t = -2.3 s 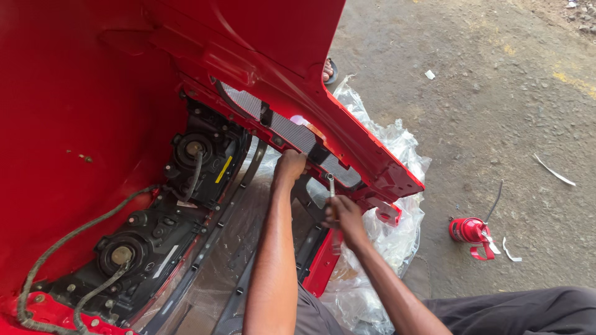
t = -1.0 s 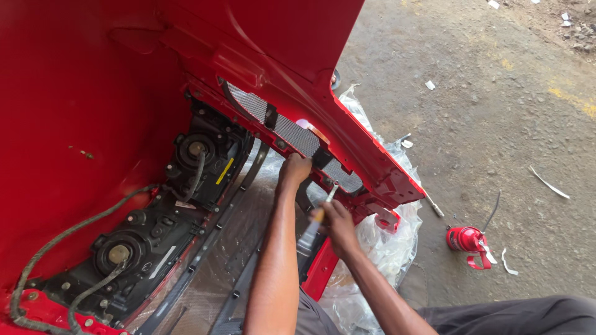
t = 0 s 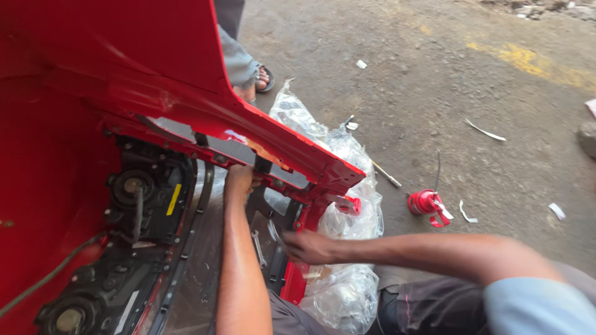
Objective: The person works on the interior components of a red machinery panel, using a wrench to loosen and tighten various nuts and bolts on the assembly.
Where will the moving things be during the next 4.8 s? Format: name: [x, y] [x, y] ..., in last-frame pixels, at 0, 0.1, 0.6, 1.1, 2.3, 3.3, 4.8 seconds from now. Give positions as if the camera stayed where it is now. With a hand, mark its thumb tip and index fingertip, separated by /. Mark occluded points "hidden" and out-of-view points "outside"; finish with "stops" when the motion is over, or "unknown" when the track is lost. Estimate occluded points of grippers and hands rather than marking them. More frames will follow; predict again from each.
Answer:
ring spanner with yellow band: [282, 242] [316, 268] [400, 248] stops
black T-handle socket wrench: [380, 170] [380, 170] [380, 170] [391, 185] [358, 207] [371, 227] [364, 220]
left hand: [253, 166]/[258, 171] [249, 167]/[254, 170] [258, 174]/[252, 183] [262, 225]/[253, 224] [304, 210]/[302, 187] [400, 236]/[362, 188] [347, 198]/[341, 180]
right hand: [290, 247]/[296, 248] [329, 263]/[333, 260] [370, 161]/[374, 159] [364, 161]/[373, 156] [323, 201]/[313, 198] [336, 211]/[332, 200] [358, 205]/[346, 183]

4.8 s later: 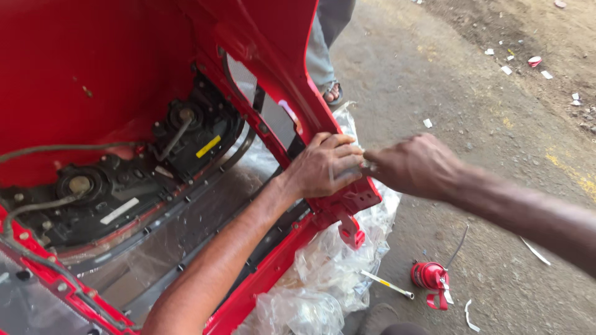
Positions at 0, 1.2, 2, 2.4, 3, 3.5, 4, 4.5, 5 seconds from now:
left hand: [358, 176]/[360, 161] [359, 173]/[362, 159] [358, 172]/[361, 160] [361, 172]/[362, 159] [339, 171]/[340, 155] [334, 173]/[333, 167] [340, 173]/[333, 169] [344, 172]/[333, 171] [347, 173]/[338, 171]
right hand: [364, 179]/[362, 160] [360, 156]/[367, 152] [364, 168]/[365, 156] [370, 166]/[379, 153] [368, 166]/[388, 170] [363, 174]/[373, 166] [363, 167]/[380, 174] [359, 159]/[374, 164] [359, 162]/[363, 152]

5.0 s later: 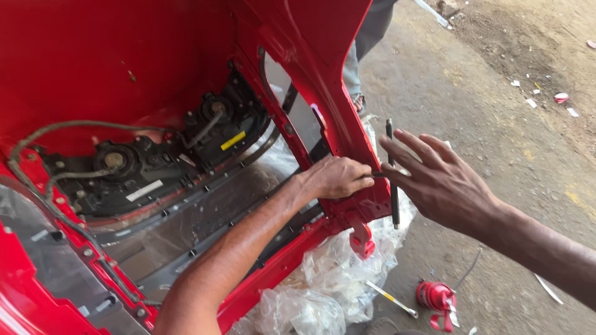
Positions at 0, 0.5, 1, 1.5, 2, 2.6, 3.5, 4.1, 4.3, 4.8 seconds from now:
right hand: [391, 168]/[394, 160] [390, 178]/[397, 178] [394, 172]/[404, 180] [392, 171]/[403, 170] [394, 173]/[398, 160] [393, 179]/[395, 176] [391, 159]/[400, 165] [403, 188]/[371, 164] [396, 194]/[377, 174] [406, 194]/[366, 173]

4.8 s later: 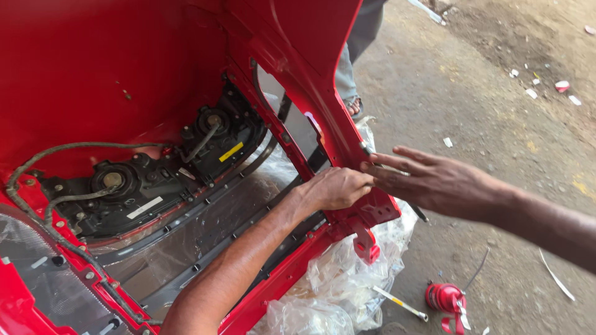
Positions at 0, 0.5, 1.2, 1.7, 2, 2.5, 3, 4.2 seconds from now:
black T-handle socket wrench: [389, 179] [378, 191] [366, 168] [378, 166] [380, 168] [368, 143] [315, 107] [321, 100]
left hand: [367, 188]/[368, 185] [365, 191]/[365, 187] [357, 163]/[361, 173] [366, 148]/[369, 166] [367, 146]/[362, 161] [334, 138]/[340, 139] [284, 97]/[301, 94] [286, 79]/[296, 95]
right hand: [404, 198]/[362, 179] [383, 200]/[384, 181] [367, 175]/[368, 157] [392, 154]/[383, 146] [395, 155]/[383, 147] [371, 158]/[376, 153] [320, 114]/[328, 111] [321, 106]/[327, 65]

